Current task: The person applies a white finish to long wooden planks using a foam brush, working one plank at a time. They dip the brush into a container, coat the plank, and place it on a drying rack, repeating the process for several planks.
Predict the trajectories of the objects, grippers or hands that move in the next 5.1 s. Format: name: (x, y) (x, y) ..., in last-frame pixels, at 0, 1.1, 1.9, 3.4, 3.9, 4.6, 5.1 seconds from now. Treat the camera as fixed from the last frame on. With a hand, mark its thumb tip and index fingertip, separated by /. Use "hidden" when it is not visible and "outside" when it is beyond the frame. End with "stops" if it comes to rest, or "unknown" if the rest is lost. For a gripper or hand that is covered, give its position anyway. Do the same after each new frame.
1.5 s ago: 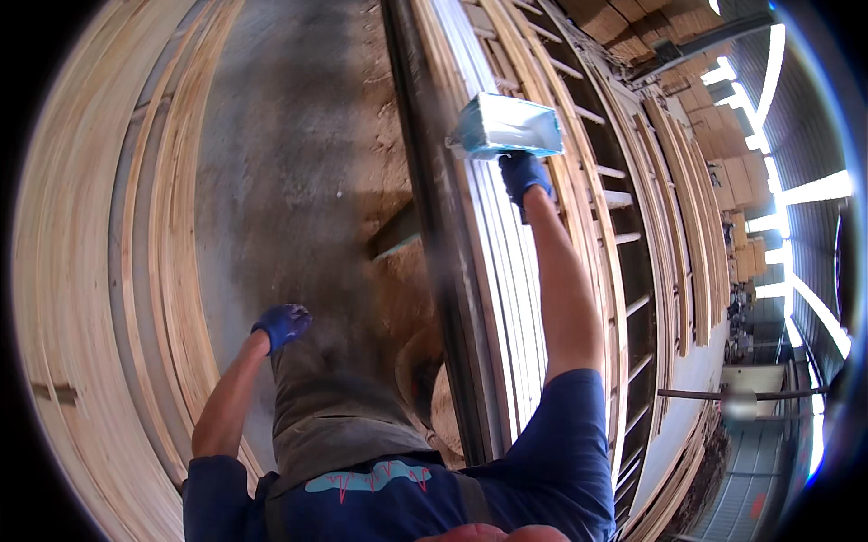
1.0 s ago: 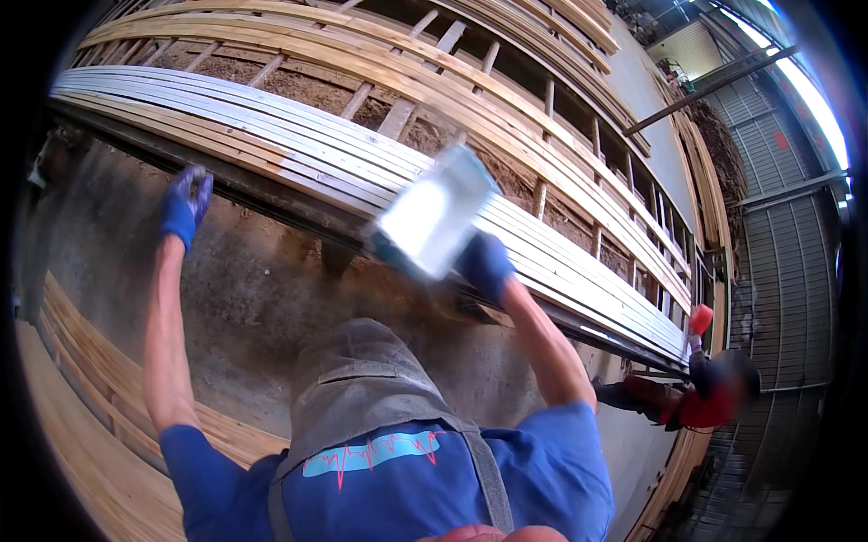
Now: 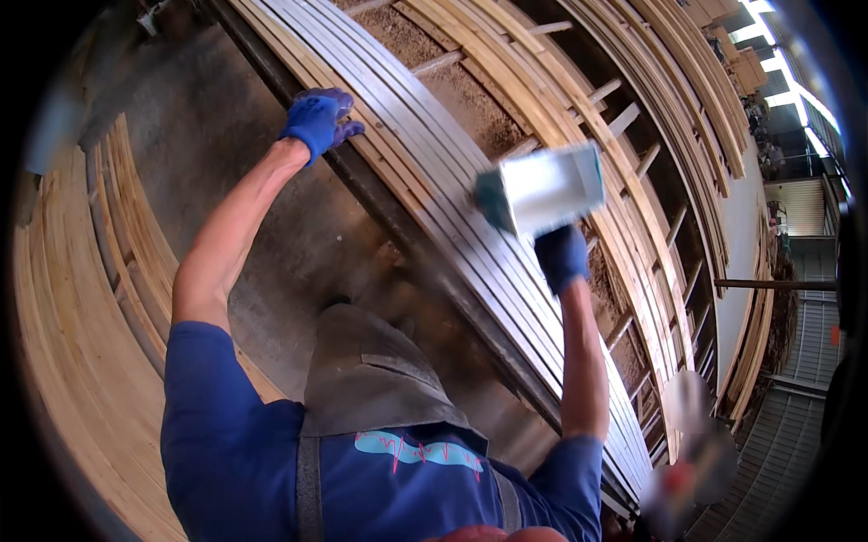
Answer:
teal box-shaped applicator with handle: (542, 190) (576, 388) (308, 34) outside outside hidden outside
left hand: (359, 126)/(340, 112) (366, 125)/(348, 106) (284, 50)/(281, 58) outside (175, 22)/(177, 20) (145, 41)/(147, 43) (139, 89)/(141, 88)
right hand: (540, 225)/(542, 226) (575, 412)/(578, 410) (379, 83)/(392, 90) (272, 6)/(283, 6) outside outside outside

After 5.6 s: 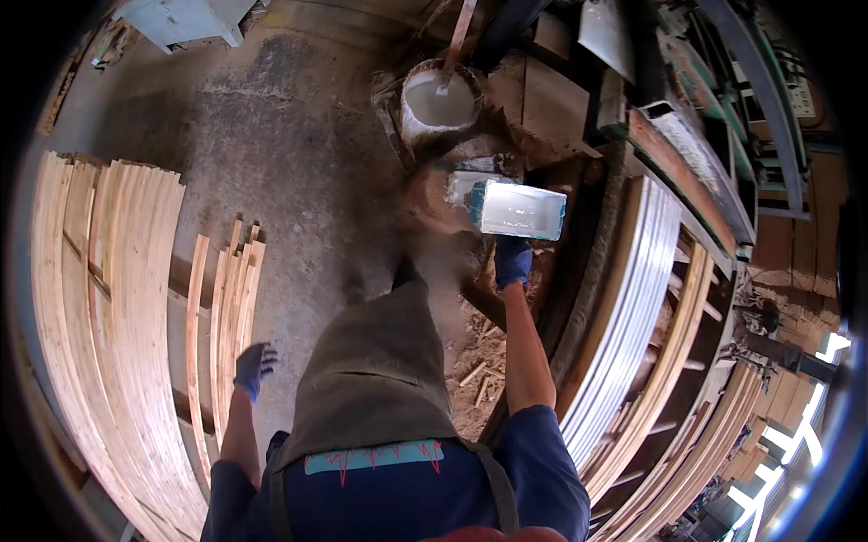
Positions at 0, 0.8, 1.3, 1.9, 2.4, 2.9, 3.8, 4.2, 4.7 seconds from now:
teal box-shaped applicator with handle: (519, 210) (496, 191) (508, 178) (508, 178) (508, 178) (508, 178) hidden hidden hidden
bundle of four long white-edged planks: (643, 325) (643, 325) (643, 325) (643, 325) (563, 342) (521, 388) (573, 384) (568, 369) (576, 368)
left hand: (262, 345)/(269, 345) (273, 356)/(278, 362) (261, 256)/(268, 265) (486, 150)/(497, 141) (664, 176)/(647, 170) (631, 124)/(629, 130) (675, 175)/(670, 183) (679, 160)/(669, 171) (680, 158)/(669, 170)
right hand: (495, 233)/(501, 229) (481, 217)/(482, 213) (461, 307)/(463, 305) (412, 411)/(404, 414) (440, 407)/(432, 406) (628, 381)/(622, 382) (613, 361)/(600, 370) (615, 347)/(599, 350) (632, 349)/(620, 347)

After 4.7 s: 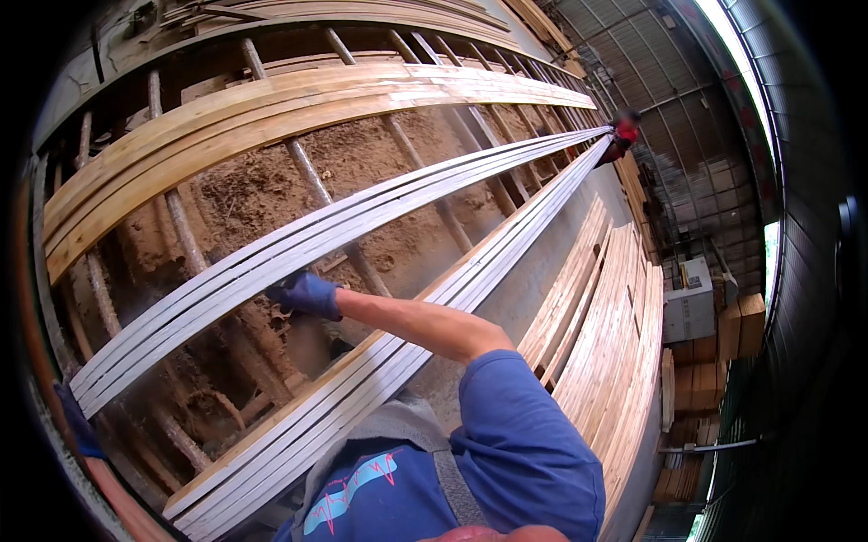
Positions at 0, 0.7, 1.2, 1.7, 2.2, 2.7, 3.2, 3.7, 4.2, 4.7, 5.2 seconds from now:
bundle of four long white-edged planks: (298, 245) (262, 254) (245, 236) (270, 179) (294, 214) (281, 187) (295, 223) (288, 194) (295, 215) (295, 213) (226, 283)
left hand: (59, 385)/(71, 369) (69, 389)/(75, 370) (57, 346)/(62, 337) (44, 321)/(45, 308) (80, 394)/(74, 389) (73, 336)/(75, 334) (94, 400)/(88, 392) (84, 363)/(78, 355) (89, 399)/(83, 390) (90, 398)/(85, 387) (135, 409)/(111, 410)
right hand: (268, 293)/(270, 288) (291, 273)/(285, 276) (278, 235)/(273, 235) (255, 200)/(251, 201) (274, 255)/(267, 260) (259, 224)/(256, 236) (286, 272)/(283, 289) (293, 233)/(283, 235) (298, 267)/(289, 267) (298, 255)/(285, 260) (325, 298)/(319, 317)

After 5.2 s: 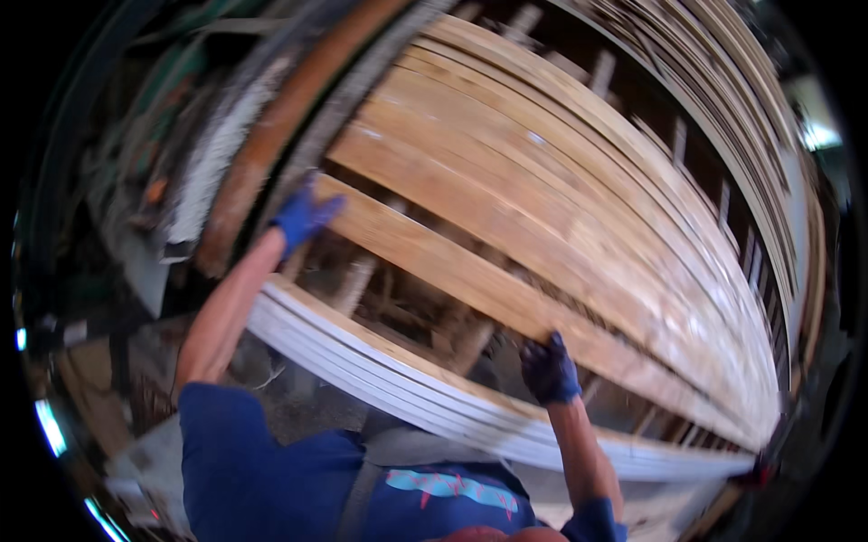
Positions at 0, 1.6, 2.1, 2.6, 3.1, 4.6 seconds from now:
bundle of four long white-edged planks: (522, 244) (535, 262) stops
bundle of five long white-edged planks: (454, 413) (411, 460) (430, 422) (409, 378) (415, 395) (428, 409)
left hand: (340, 203)/(314, 174) (159, 288)/(194, 273) (205, 234)/(224, 223) (222, 211)/(249, 201) (235, 240)/(239, 225) (250, 420)/(250, 412)
right hand: (557, 335)/(534, 337) outside/(461, 535) (424, 468)/(416, 456) (482, 448)/(482, 419) (483, 450)/(483, 429) (440, 451)/(434, 447)

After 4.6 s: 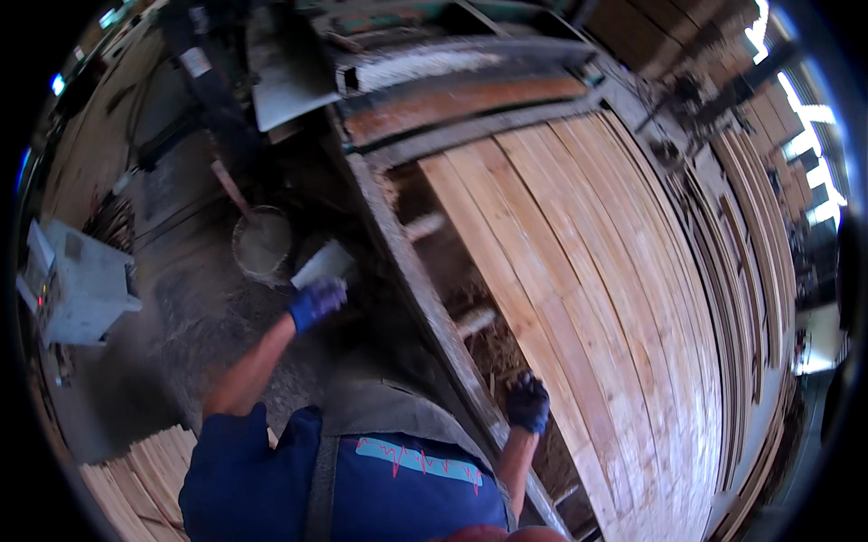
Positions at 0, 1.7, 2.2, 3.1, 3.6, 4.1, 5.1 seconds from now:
bundle of five long white-edged planks: (549, 332) (607, 399) stops
short pale spacer block: hidden (380, 129) (391, 149) stops
left hand: (339, 296)/(346, 287) (257, 20)/outside unknown
right hand: (540, 382)/(536, 377) (391, 163)/(389, 160) (494, 379)/(500, 384) (519, 338)/(521, 336) (429, 489)/(429, 491) (403, 533)/(401, 531) (403, 522)/(402, 520)

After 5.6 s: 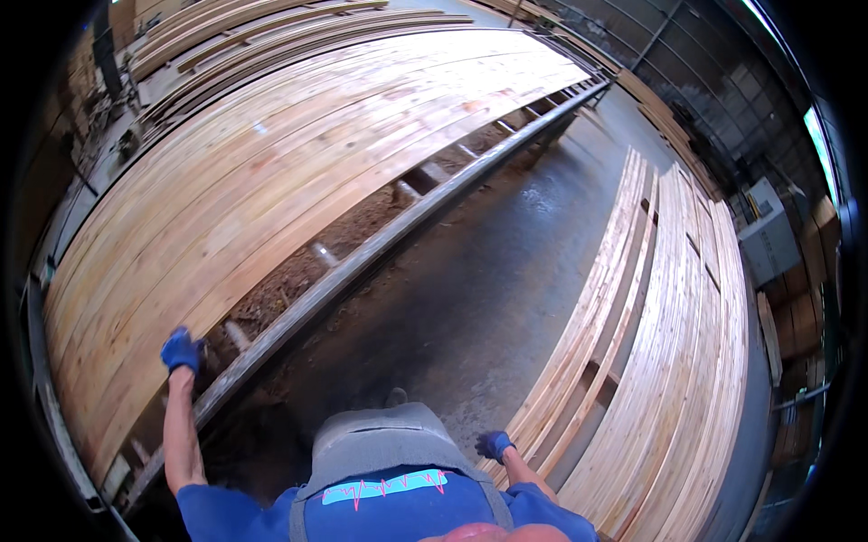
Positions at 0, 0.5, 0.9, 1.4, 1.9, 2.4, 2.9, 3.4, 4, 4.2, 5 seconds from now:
narrow metal scraper: hidden hidden hidden hidden hidden hidden hidden (372, 533) (451, 177) (498, 141) (552, 81)
left hand: (199, 342)/(186, 337) (231, 308)/(219, 309) (273, 280)/(265, 275) (297, 260)/(283, 263) (344, 221)/(338, 223) (298, 441)/(296, 441) (338, 490)/(335, 490) (377, 531)/(374, 532) (480, 215)/(471, 213) (524, 172)/(516, 169) (512, 136)/(506, 134)
right hand: (480, 435)/(472, 440) (463, 390)/(458, 395) (496, 342)/(492, 349) (497, 244)/(494, 250) (517, 240)/(516, 242) (394, 187)/(397, 180) (373, 201)/(373, 198) (320, 248)/(323, 237) (486, 196)/(468, 195) (517, 160)/(506, 157) (554, 81)/(555, 84)

